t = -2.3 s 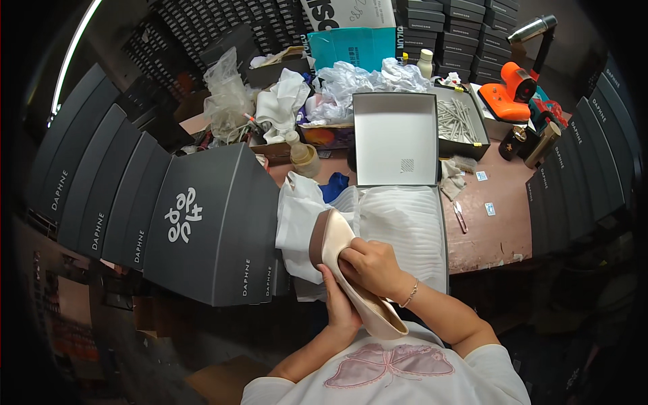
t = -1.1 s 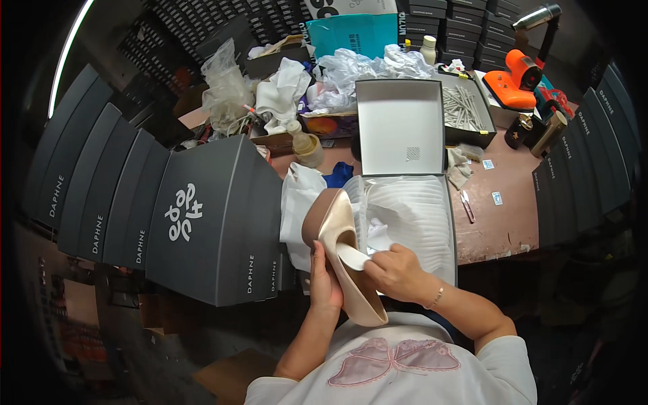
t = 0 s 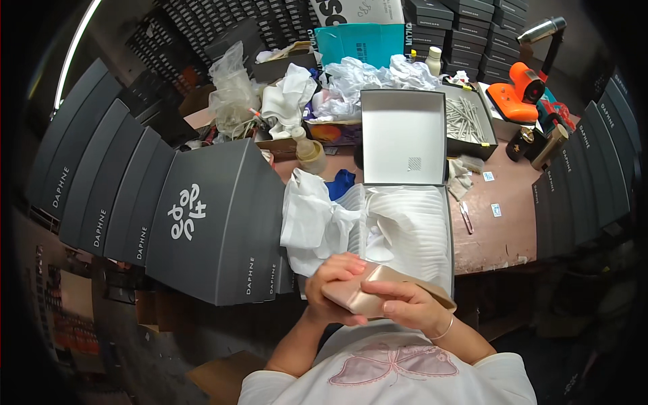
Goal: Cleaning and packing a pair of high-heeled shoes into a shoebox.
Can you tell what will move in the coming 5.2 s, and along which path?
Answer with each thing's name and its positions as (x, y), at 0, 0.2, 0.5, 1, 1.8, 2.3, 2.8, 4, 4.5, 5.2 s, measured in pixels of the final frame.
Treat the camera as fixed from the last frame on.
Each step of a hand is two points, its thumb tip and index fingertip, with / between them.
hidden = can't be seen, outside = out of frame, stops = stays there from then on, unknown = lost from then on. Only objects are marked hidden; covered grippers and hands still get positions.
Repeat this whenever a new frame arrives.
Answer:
champagne satin high-heeled shoe: (380, 289) (366, 291) (368, 309) (361, 317) (365, 324) (360, 322) (360, 326) (363, 298) (350, 286) (339, 285)
white teardrop toe pad: (380, 252) (380, 252) (380, 252) (380, 252) (380, 252) (380, 252) (380, 252) (380, 284) (360, 297) (335, 268)
left hand: (370, 324)/(350, 276) (338, 275)/(336, 247) (332, 256)/(342, 253) (319, 265)/(332, 274) (331, 275)/(343, 281) (325, 271)/(335, 279) (325, 273)/(335, 276) (321, 274)/(360, 266) (319, 271)/(354, 262) (310, 274)/(347, 269)
right hand: (384, 311)/(363, 286) (388, 338)/(368, 306) (382, 338)/(366, 295) (340, 307)/(342, 309) (382, 329)/(370, 322) (347, 310)/(352, 300) (348, 320)/(340, 304) (403, 278)/(397, 269) (366, 316)/(361, 308) (378, 261)/(379, 251)

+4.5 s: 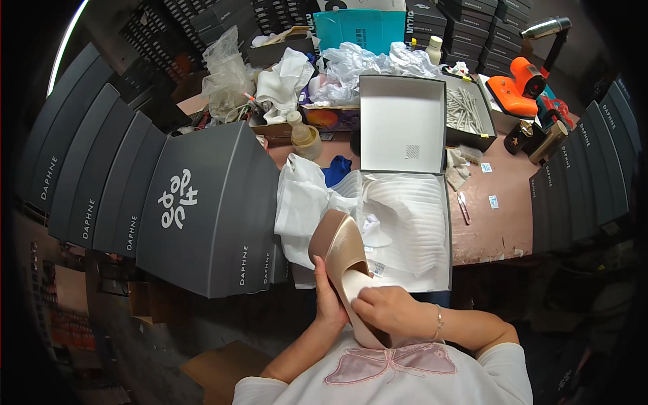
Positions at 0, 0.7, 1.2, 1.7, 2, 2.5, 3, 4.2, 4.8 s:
champagne satin high-heeled shoe: (346, 275) (333, 274) (331, 274) (348, 267) (348, 269) (357, 278) (351, 267) (486, 200) (491, 190)
white teardrop toe pad: (356, 287) (330, 257) hidden hidden hidden hidden hidden hidden hidden
white foam insert strip: hidden (371, 240) (320, 257) (344, 245) (349, 251) (352, 254) (346, 244) hidden hidden
small crumpled tissue wad: (371, 221) (371, 221) (363, 242) (352, 270) (353, 279) (355, 265) hidden hidden (490, 185)
left hand: (314, 259)/(350, 251) (304, 262)/(342, 257) (313, 268)/(344, 261) (321, 254)/(357, 251) (335, 262)/(361, 259) (345, 269)/(371, 263) (329, 254)/(371, 249) (406, 267)/(401, 236) (351, 256)/(339, 229)
right hand: (363, 306)/(358, 298) (374, 249)/(376, 239) (358, 241)/(352, 215) (374, 274)/(361, 251) (365, 291)/(353, 272) (366, 272)/(365, 259) (366, 258)/(365, 204) (497, 251)/(503, 230) (406, 230)/(407, 218)

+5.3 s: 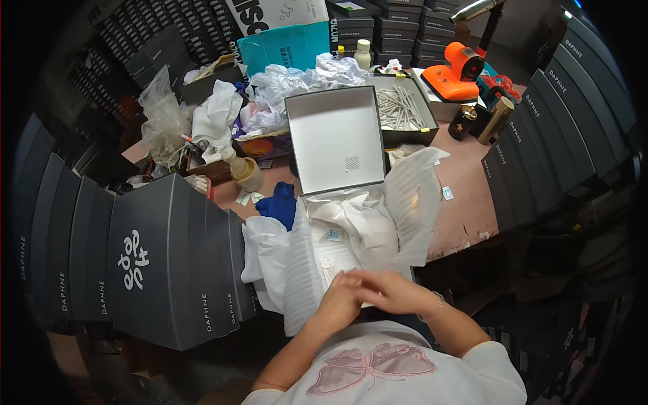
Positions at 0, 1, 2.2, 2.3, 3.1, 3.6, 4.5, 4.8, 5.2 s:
champagne satin high-heeled shoe: hidden (263, 216) (417, 240) (417, 233) (324, 250) (336, 242) (320, 257) (326, 263) (322, 267)
white foam insert strip: hidden hidden hidden hidden hidden (333, 216) (314, 238) (322, 241) (318, 248)
small crumpled tissue wad: hidden hidden hidden hidden hidden (335, 223) (365, 240) stops
white shoe support stick: hidden hidden (428, 232) (439, 222) (347, 268) (394, 128) hidden hidden hidden
white fabric dust bag: (362, 228) (261, 238) (322, 272) (316, 266) (377, 262) stops
left hand: (362, 293)/(362, 275) (276, 275)/(287, 254) (273, 294)/(277, 271) (257, 283)/(259, 263) (321, 262)/(333, 234) (296, 229)/(345, 223) (280, 244)/(315, 234) (290, 250)/(317, 238) (292, 256)/(316, 242)
right hand: (362, 293)/(355, 277) (364, 303)/(357, 293) (459, 241)/(452, 209) (477, 221)/(468, 202) (381, 284)/(382, 269) (408, 141)/(411, 135) (357, 245)/(361, 234) (336, 252)/(339, 246) (326, 250)/(334, 249)

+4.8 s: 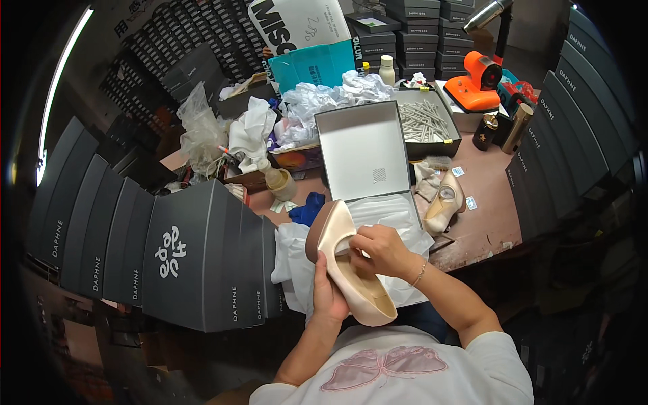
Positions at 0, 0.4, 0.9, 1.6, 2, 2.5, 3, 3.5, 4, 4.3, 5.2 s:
champagne satin high-heeled shoe: (347, 265) (344, 269) (344, 269) (343, 258) (370, 301) (364, 304) (360, 323) (361, 330) (363, 324) (348, 304) (346, 285)
white teardrop toe pad: hidden hidden hidden (395, 242) (395, 242) (395, 242) (395, 242) (395, 242) (395, 242) (395, 242) (361, 296)
left hand: (315, 252)/(341, 242) (316, 257)/(340, 246) (319, 261)/(340, 250) (328, 278)/(333, 249) (349, 320)/(327, 278) (314, 255)/(327, 250) (323, 284)/(331, 283) (321, 287)/(330, 287) (325, 283)/(330, 284) (284, 292)/(302, 271) (316, 279)/(339, 270)
right hand: (357, 255)/(360, 248) (348, 253)/(355, 252) (344, 262)/(347, 259) (370, 223)/(349, 214) (373, 313)/(353, 259) (384, 321)/(366, 300) (347, 316)/(340, 292) (360, 336)/(341, 317) (348, 339)/(354, 322) (345, 334)/(329, 308) (369, 316)/(376, 305)

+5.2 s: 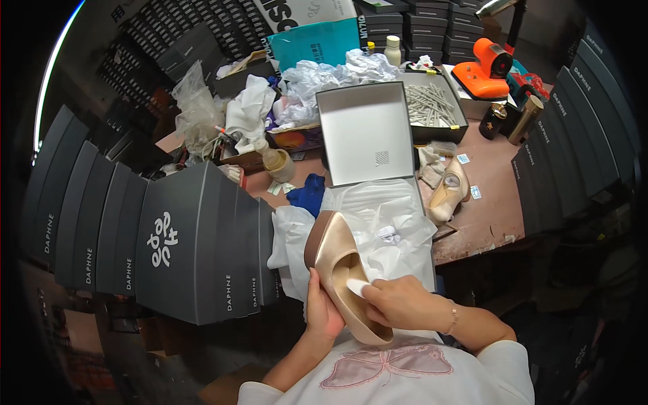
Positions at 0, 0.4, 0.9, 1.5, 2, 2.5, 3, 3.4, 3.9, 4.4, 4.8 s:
champagne satin high-heeled shoe: (344, 275) (337, 280) (346, 278) (338, 289) (334, 285) (327, 277) (349, 280) (349, 280) (356, 295) (353, 256) (356, 257)
white teardrop toe pad: (359, 289) (326, 269) (339, 267) hidden hidden hidden hidden hidden hidden hidden hidden
white foam insert strip: hidden hidden (373, 260) (333, 231) (330, 273) (321, 257) (347, 259) (347, 259) (360, 270) (357, 250) (355, 239)
small crumpled tissue wad: (388, 235) hidden hidden hidden hidden hidden hidden (348, 271) hidden hidden hidden
left hand: (312, 269)/(336, 259) (322, 280)/(339, 273) (333, 277)/(346, 267) (334, 295)/(314, 256) (334, 299)/(310, 265) (329, 297)/(303, 270) (349, 300)/(322, 271) (361, 305)/(321, 273) (358, 324)/(329, 280) (334, 290)/(322, 233) (346, 270)/(346, 253)
right hand: (367, 308)/(375, 298) (381, 255)/(384, 239) (378, 266)/(376, 250) (330, 244)/(336, 235) (347, 269)/(342, 262) (385, 252)/(374, 226) (386, 265)/(381, 254) (355, 280)/(354, 273) (364, 276)/(358, 218) (397, 271)/(397, 223) (468, 218)/(469, 187)

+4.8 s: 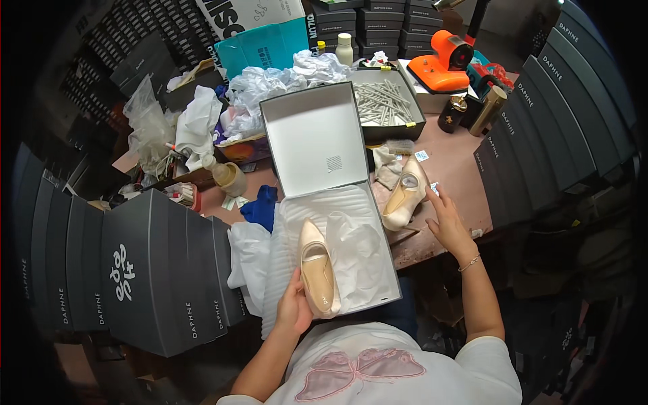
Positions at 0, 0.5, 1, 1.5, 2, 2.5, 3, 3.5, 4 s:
champagne satin high-heeled shoe: (405, 193) (433, 187) (357, 231) (357, 231) (364, 235) (453, 184) (425, 214) stops
champagne satin high-heeled shoe: (317, 268) (344, 254) (312, 237) (315, 239) (321, 244) (319, 234) (321, 247) (315, 259) (319, 266)
left hand: (307, 283)/(306, 264) (334, 273)/(336, 257) (315, 259)/(313, 231) (319, 252)/(315, 224) (313, 225)/(323, 212) (318, 237)/(316, 210) (331, 272)/(347, 254) (272, 262)/(278, 239) (267, 259)/(277, 243)
right hand: (431, 220)/(429, 188) (436, 193)/(440, 183) (363, 255)/(354, 233) (359, 247)/(352, 230) (384, 197)/(350, 206) (451, 200)/(452, 186) (385, 288)/(362, 230) (372, 313)/(363, 273) (384, 308)/(360, 277)

